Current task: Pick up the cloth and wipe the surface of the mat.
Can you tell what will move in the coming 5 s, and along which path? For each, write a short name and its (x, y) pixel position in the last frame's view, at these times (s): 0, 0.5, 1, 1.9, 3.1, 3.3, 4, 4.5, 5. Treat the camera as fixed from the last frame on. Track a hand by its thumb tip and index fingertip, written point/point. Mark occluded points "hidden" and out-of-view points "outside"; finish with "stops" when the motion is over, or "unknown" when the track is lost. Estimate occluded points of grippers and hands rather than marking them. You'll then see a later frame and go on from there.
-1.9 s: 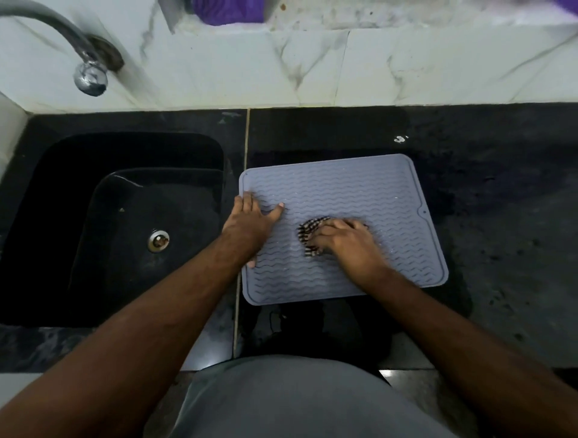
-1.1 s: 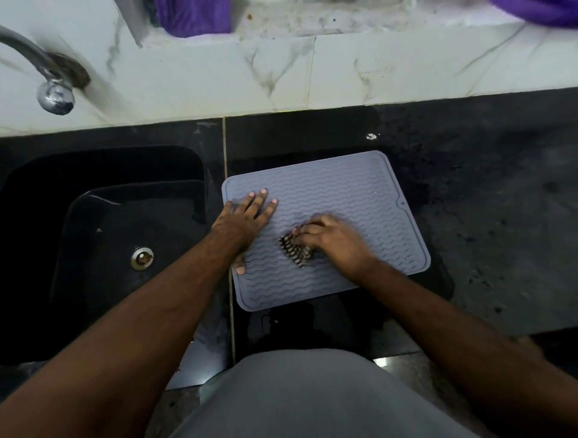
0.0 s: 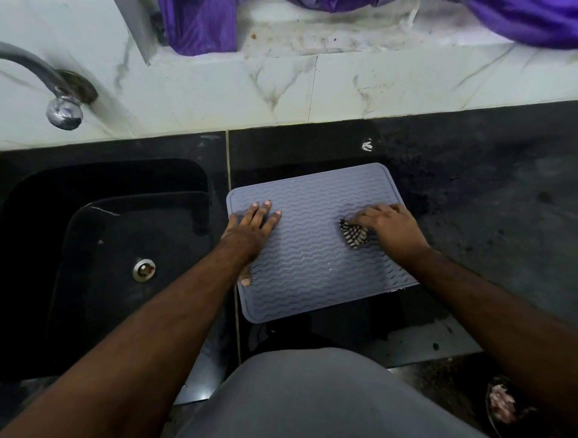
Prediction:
black and white checkered cloth: (359, 230) (266, 246) (347, 231) (380, 190) (283, 223) (255, 218) (261, 213) (314, 206) (286, 214)
left hand: (242, 286)/(274, 209) (249, 285)/(268, 206) (248, 285)/(268, 208) (248, 271)/(268, 209) (249, 279)/(242, 235) (248, 279)/(244, 236) (247, 269)/(243, 236) (244, 262)/(243, 245) (256, 261)/(251, 243)
right hand: (369, 231)/(350, 218) (271, 248)/(257, 235) (357, 233)/(341, 221) (399, 198)/(396, 188) (294, 231)/(279, 218) (268, 221)/(252, 206) (268, 221)/(253, 203) (320, 215)/(304, 197) (291, 222)/(275, 205)

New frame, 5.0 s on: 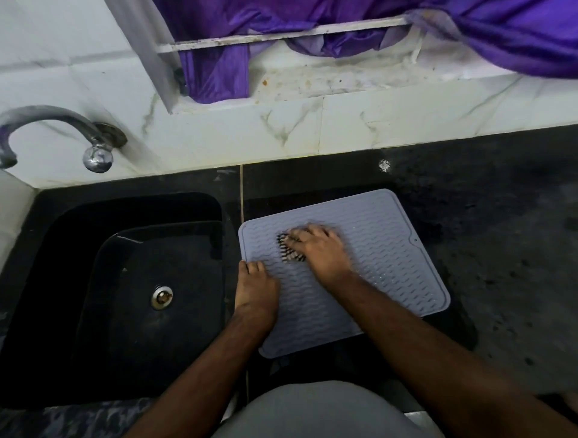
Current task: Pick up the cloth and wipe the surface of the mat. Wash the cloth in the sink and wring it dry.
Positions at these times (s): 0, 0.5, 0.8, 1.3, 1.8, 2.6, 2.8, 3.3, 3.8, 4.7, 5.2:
black and white checkered cloth: (295, 246) (377, 219) (290, 261) (321, 246) (315, 277) (289, 292) (320, 286) (387, 268) (391, 260) (311, 289) (284, 303)
left hand: (265, 293)/(261, 274) (266, 296)/(261, 276) (267, 291)/(265, 270) (256, 303)/(252, 269) (252, 300)/(253, 266) (265, 336)/(264, 274) (261, 333)/(257, 267) (265, 334)/(258, 269) (270, 334)/(262, 273) (289, 294)/(281, 265) (281, 293)/(281, 301)
right hand: (300, 253)/(284, 236) (383, 224)/(369, 213) (289, 276)/(276, 260) (324, 254)/(314, 241) (325, 290)/(310, 281) (298, 306)/(284, 298) (331, 295)/(314, 290) (394, 279)/(379, 274) (399, 267)/(395, 239) (317, 280)/(308, 267) (297, 295)/(289, 280)

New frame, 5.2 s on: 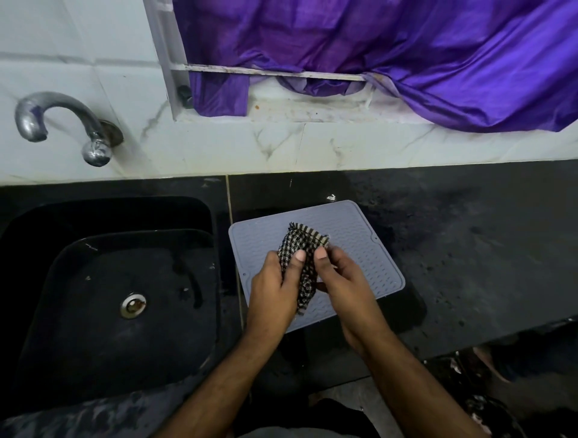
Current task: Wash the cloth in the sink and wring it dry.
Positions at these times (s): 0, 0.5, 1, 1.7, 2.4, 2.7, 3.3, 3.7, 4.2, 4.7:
black and white checkered cloth: (303, 260) (248, 275) (193, 344) (125, 303) (63, 263) (39, 227) (189, 272) (270, 261) (321, 247) (334, 262)
left hand: (301, 251)/(295, 264) (240, 259)/(256, 266) (236, 334)/(220, 298) (85, 290)/(81, 251) (6, 219)/(25, 204) (41, 244)/(30, 204) (151, 252)/(159, 249) (254, 220)/(261, 208) (333, 207)/(317, 196) (322, 225)/(322, 227)
right hand: (317, 249)/(306, 242) (254, 260)/(249, 219) (191, 308)/(135, 309) (88, 330)/(94, 304) outside (26, 270)/(43, 230) (173, 297)/(179, 251) (271, 254)/(267, 244) (348, 212)/(319, 214) (341, 220)/(331, 226)

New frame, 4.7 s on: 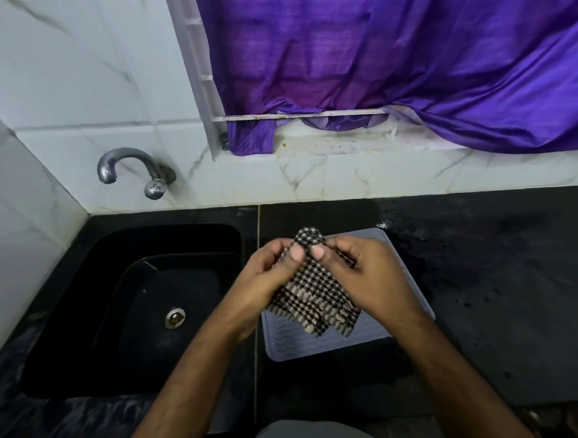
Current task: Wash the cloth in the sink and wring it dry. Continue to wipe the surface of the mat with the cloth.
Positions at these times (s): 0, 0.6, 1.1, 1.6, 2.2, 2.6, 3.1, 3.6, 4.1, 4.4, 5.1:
black and white checkered cloth: (313, 284) (315, 267) (327, 266) (324, 242) (358, 261) (389, 288) (292, 307) (270, 311) (265, 314) (272, 315) (317, 308)
left hand: (300, 249)/(310, 251) (303, 240)/(311, 232) (273, 219)/(316, 230) (317, 239)/(318, 241) (344, 252)/(341, 270) (322, 326)/(308, 278) (289, 347)/(258, 292) (281, 350)/(257, 297) (281, 352)/(259, 291) (281, 351)/(257, 290) (287, 351)/(272, 287)
right hand: (316, 244)/(315, 251) (322, 262)/(314, 252) (352, 263)/(338, 257) (380, 233)/(374, 230) (359, 252)/(349, 250) (384, 288)/(386, 274) (295, 303)/(300, 280) (270, 319)/(267, 300) (262, 325)/(264, 307) (265, 324)/(268, 305) (313, 299)/(320, 283)

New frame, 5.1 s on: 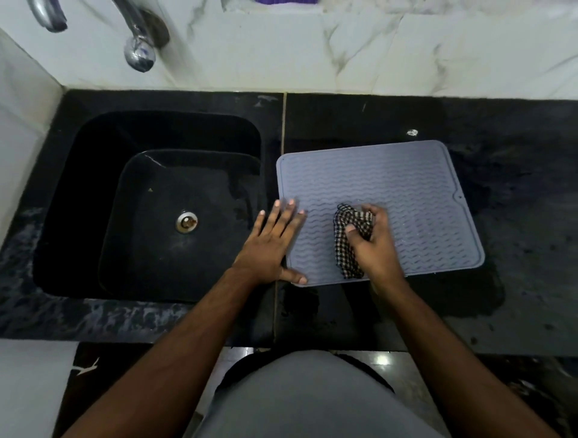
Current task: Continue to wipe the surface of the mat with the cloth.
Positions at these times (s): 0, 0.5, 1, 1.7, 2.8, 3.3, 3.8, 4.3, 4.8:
black and white checkered cloth: (351, 238) (313, 229) (317, 225) (347, 222) (465, 218) (440, 222) (439, 225) (476, 210) (445, 219)
left hand: (312, 280)/(300, 208) (310, 277)/(301, 202) (313, 281)/(304, 203) (311, 290)/(310, 200) (301, 280)/(308, 202) (305, 286)/(311, 203) (301, 278)/(310, 202) (300, 269)/(309, 204) (308, 267)/(311, 204)
right hand: (348, 228)/(359, 210) (305, 231)/(316, 216) (311, 236)/(311, 211) (356, 233)/(336, 218) (475, 197)/(472, 190) (418, 233)/(456, 224) (435, 232)/(461, 215) (489, 207)/(495, 197) (427, 243)/(425, 224)

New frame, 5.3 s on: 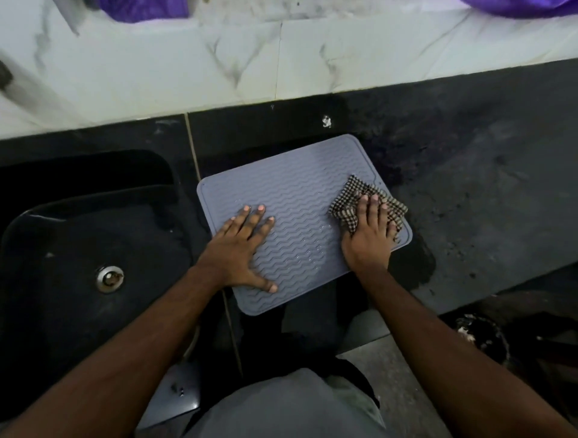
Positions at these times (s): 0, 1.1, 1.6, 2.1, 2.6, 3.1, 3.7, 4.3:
black and white checkered cloth: (366, 206) (390, 205) (320, 246) (342, 228) (353, 218) (291, 256) (390, 198) (328, 230)
right hand: (345, 226)/(366, 201) (419, 186)/(386, 188) (345, 222)/(341, 227) (305, 236)/(349, 220) (357, 231)/(361, 210) (276, 274)/(281, 247) (387, 216)/(387, 199) (313, 258)/(330, 231)

